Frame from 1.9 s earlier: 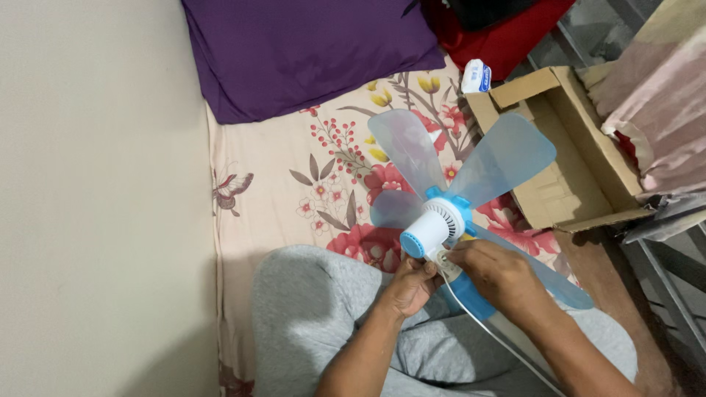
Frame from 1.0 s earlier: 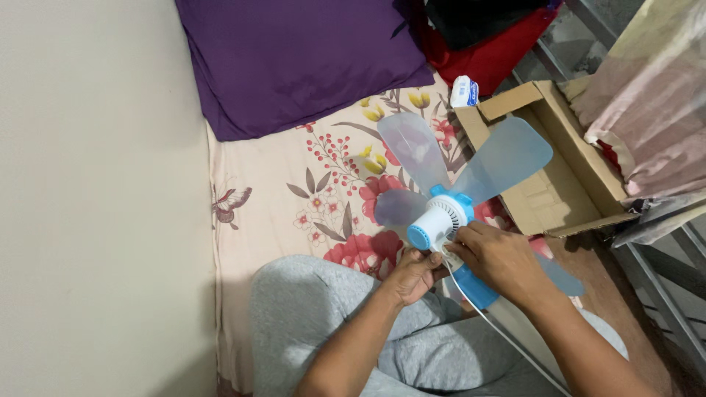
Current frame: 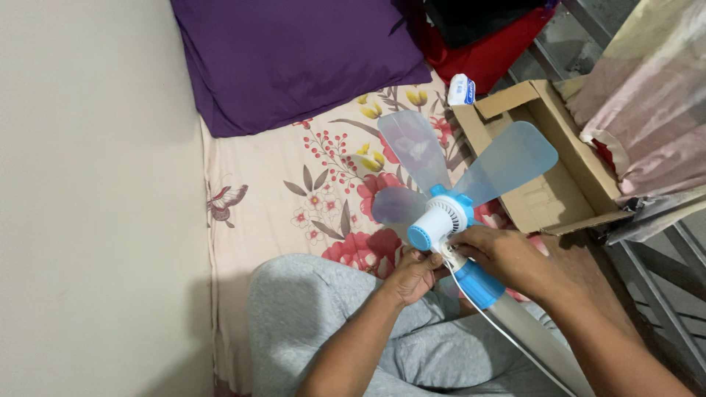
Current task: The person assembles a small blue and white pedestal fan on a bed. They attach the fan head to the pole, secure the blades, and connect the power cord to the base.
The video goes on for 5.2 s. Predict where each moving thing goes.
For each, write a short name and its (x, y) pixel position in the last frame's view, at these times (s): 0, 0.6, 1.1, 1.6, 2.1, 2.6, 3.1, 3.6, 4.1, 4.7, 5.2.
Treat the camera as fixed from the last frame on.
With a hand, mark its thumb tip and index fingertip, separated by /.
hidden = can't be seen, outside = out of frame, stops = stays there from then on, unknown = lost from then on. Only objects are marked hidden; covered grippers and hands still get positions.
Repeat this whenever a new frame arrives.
fan head with blue blades and cord: (445, 215) (444, 214) (444, 213) (444, 212) (453, 208) (462, 204) (457, 208) (489, 197) (510, 176) (504, 176) (495, 184)
white fan pole with blue collar: (510, 316) (509, 316) (508, 313) (508, 314) (559, 314) (569, 317) (560, 314) (608, 317) (598, 304) (580, 286) (531, 215)
left hand: (440, 256)/(446, 239) (440, 255)/(444, 236) (438, 253)/(444, 236) (439, 254)/(443, 233) (454, 237)/(457, 230) (443, 226)/(459, 226) (432, 218)/(458, 229) (475, 223)/(493, 217) (401, 228)/(411, 225) (413, 259)/(409, 240) (430, 246)/(432, 235)
right hand: (462, 253)/(454, 240) (453, 248)/(460, 242) (461, 254)/(455, 243) (453, 246)/(456, 240) (466, 263)/(471, 236) (467, 252)/(476, 231) (464, 262)/(468, 230) (511, 245)/(520, 210) (517, 213)/(534, 181) (511, 205)/(527, 178) (502, 214)/(516, 187)

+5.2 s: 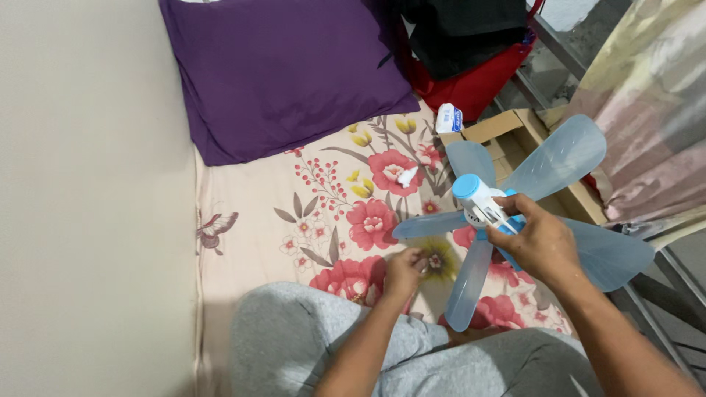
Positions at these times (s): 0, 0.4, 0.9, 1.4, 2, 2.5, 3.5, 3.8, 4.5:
fan head with blue blades and cord: (481, 204) (471, 216) (466, 226) (457, 223) (452, 224) (453, 223) (449, 224) (443, 226) (437, 229)
white fan pole with blue collar: (516, 234) (503, 241) (501, 260) (527, 319) (524, 314) (526, 313) (526, 313) (520, 314) (516, 317)
small white knob: (422, 266) (452, 241) (454, 243) (440, 241) (441, 242) (448, 239) (450, 247) (442, 245) hidden
left hand: (423, 266)/(426, 255) (442, 241)/(440, 227) (446, 246)/(442, 230) (434, 244)/(431, 230) (436, 247)/(433, 232) (441, 244)/(438, 235) (446, 256)/(439, 231) (435, 256)/(431, 246) (431, 261)/(426, 250)
right hand: (489, 233)/(501, 207) (480, 251)/(490, 225) (473, 258)/(484, 226) (467, 257)/(478, 226) (465, 256)/(474, 228) (468, 256)/(474, 228) (466, 258)/(468, 231) (462, 259)/(467, 232) (459, 262)/(461, 236)

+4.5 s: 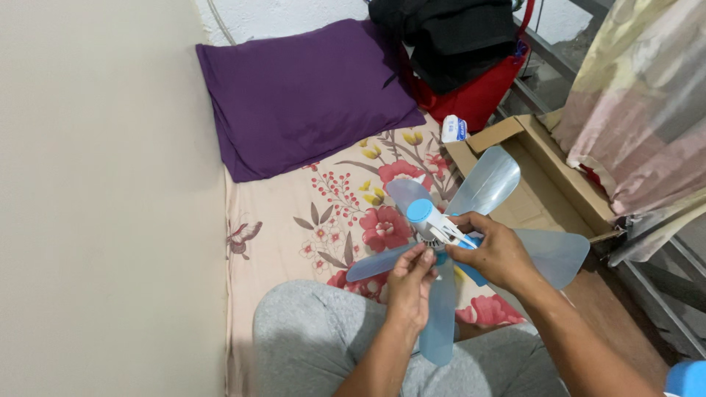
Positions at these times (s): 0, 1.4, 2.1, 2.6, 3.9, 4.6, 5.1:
fan head with blue blades and cord: (431, 224) (427, 252) (437, 239) (448, 229) (431, 263) (449, 243) (440, 263)
white fan pole with blue collar: (505, 298) (491, 324) (469, 270) (495, 263) (506, 339) (534, 322) (515, 329)
left hand: (428, 253)/(423, 245) (408, 269)/(421, 267) (447, 239)/(444, 242) (451, 237)/(447, 237) (448, 282)/(461, 259) (470, 257)/(485, 234) (453, 271)/(468, 250)
right hand: (450, 250)/(452, 228) (444, 274)/(446, 251) (449, 269)/(474, 223) (471, 259)/(507, 213) (464, 268)/(454, 273) (493, 243)/(487, 245) (474, 251)/(464, 255)

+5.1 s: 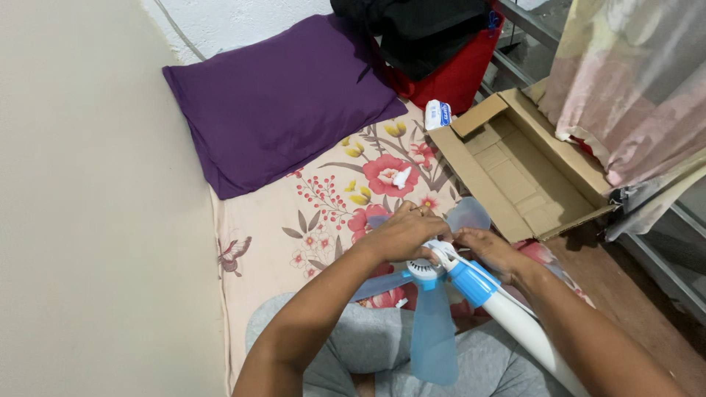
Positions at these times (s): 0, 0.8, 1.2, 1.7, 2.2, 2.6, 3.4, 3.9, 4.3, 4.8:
fan head with blue blades and cord: (426, 256) (423, 254) (442, 243) stops
white fan pole with blue collar: (509, 313) (508, 316) (521, 325) (505, 329) (504, 337) (510, 343) (545, 330) (523, 361) (498, 344) (495, 339)
thin metal bolt: hidden hidden hidden hidden (459, 270) (467, 262) (498, 246) (476, 270) (469, 267) (469, 259)
left hand: (433, 265)/(446, 241) (412, 266)/(398, 234) (394, 292)/(395, 291) (406, 285)/(408, 283) (436, 249)/(442, 247) (452, 278)/(453, 267) (487, 275)/(489, 247) (462, 310)/(458, 282) (457, 284)/(458, 263) (448, 272)/(449, 262)
right hand: (458, 238)/(449, 243) (473, 250)/(464, 265) (482, 256)/(468, 270) (472, 263)/(462, 275) (463, 265)/(464, 276) (482, 257)/(479, 267) (515, 241)/(503, 249) (489, 264)/(485, 275) (482, 265)/(479, 273) (482, 259)/(481, 266)

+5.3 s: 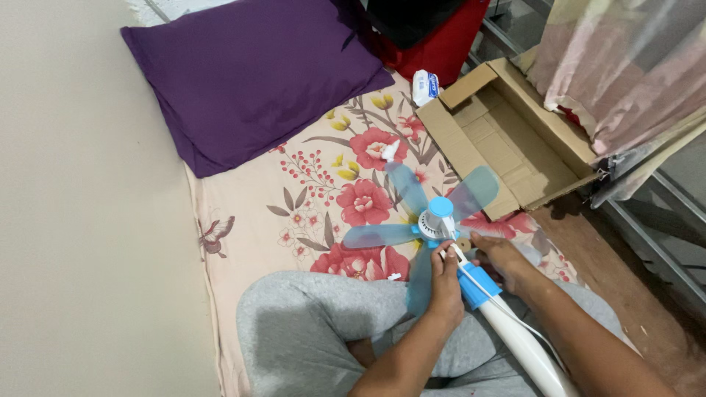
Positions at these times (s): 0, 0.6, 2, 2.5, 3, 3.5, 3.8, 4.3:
fan head with blue blades and cord: (436, 222) (436, 222) (436, 222) (436, 222) (429, 211) (421, 211) (418, 212) (419, 217)
white fan pole with blue collar: (500, 320) (520, 333) (508, 309) (508, 304) (501, 287) (494, 284) (487, 280) (483, 284)
left hand: (450, 250)/(453, 243) (459, 265)/(461, 263) (450, 242)/(455, 247) (455, 237)/(460, 246) (450, 222)/(458, 225) (442, 223)/(444, 217) (435, 223)/(438, 219) (429, 223)/(435, 221)
right hand: (473, 234)/(469, 251) (491, 250)/(492, 263) (520, 203)/(523, 204) (472, 228)/(479, 228) (465, 214)/(468, 212) (453, 214)/(458, 211) (449, 218)/(455, 216) (452, 235)/(456, 229)

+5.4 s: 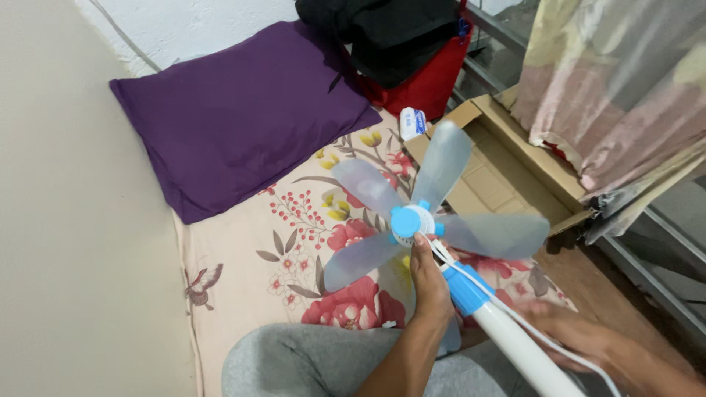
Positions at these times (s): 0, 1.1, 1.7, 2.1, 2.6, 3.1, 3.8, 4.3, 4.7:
fan head with blue blades and cord: (411, 224) (418, 165) (405, 236) (398, 246) (408, 268) (410, 284) (411, 293) (412, 291) (418, 273)
white fan pole with blue collar: (498, 324) (494, 288) (468, 343) (463, 357) (475, 382) (485, 387) outside outside (503, 385)
left hand: (415, 237)/(438, 243) (408, 198)/(437, 191) (384, 265)/(410, 262) (378, 281)/(405, 271) (397, 310)/(428, 305) (415, 329)/(431, 308) (427, 350)/(434, 327) (426, 344)/(436, 324) (429, 325)/(438, 306)
right hand: (516, 308)/(502, 310) (513, 331)/(514, 322) (487, 375)/(497, 354) (481, 325)/(463, 330) (455, 380)/(459, 325) (455, 379)/(453, 324) (458, 381)/(454, 324) (460, 381)/(454, 325) (466, 330)/(456, 321)

